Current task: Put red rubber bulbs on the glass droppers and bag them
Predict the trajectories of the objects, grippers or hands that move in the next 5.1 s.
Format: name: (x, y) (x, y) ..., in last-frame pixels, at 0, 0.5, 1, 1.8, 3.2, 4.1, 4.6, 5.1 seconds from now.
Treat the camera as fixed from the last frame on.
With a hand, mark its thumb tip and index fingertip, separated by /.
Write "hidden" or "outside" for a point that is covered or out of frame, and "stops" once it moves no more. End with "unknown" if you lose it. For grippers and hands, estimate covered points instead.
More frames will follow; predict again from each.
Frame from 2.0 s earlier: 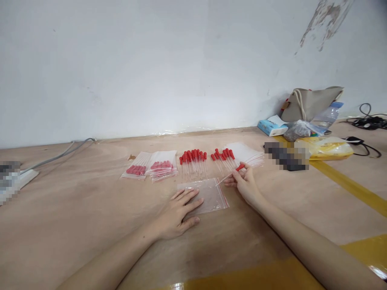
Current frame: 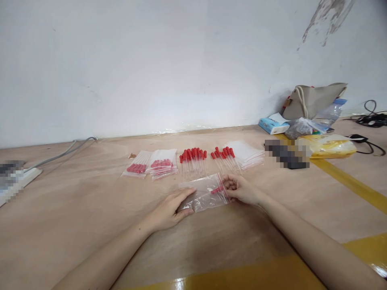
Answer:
glass dropper with red bulb: hidden (234, 159) (230, 163) (234, 174) (205, 196) (201, 189) stops
glass dropper with red bulb: hidden hidden hidden (228, 162) (228, 162) (226, 158) (229, 172) (216, 183)
left hand: (192, 210)/(197, 190) (193, 210)/(200, 197) (193, 211)/(199, 198) (193, 210)/(200, 196) (192, 210)/(197, 188) (192, 212)/(200, 197) (191, 210)/(199, 195) (192, 210)/(199, 193)
right hand: (220, 194)/(219, 187) (232, 172)/(229, 172) (230, 160)/(228, 158) (233, 172)/(240, 158) (222, 191)/(215, 188) (222, 154)/(228, 149) (228, 171)/(237, 162) (221, 183)/(221, 179)

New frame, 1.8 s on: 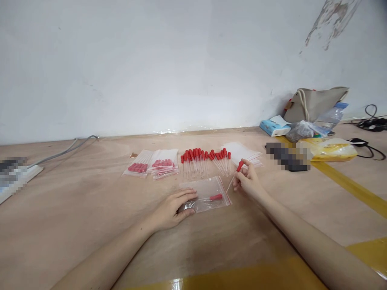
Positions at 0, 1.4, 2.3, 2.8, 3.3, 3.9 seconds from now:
glass dropper with red bulb: (235, 176) (207, 196) (203, 190) stops
glass dropper with red bulb: (230, 163) (230, 163) (228, 159) (230, 173) (217, 184) (204, 191)
left hand: (194, 210)/(201, 196) (193, 210)/(198, 188) (193, 212)/(201, 197) stops
right hand: (234, 173)/(241, 159) (223, 192)/(216, 189) (224, 156)/(229, 150) (230, 173)/(238, 163) (223, 184)/(222, 180) (228, 168)/(227, 164)

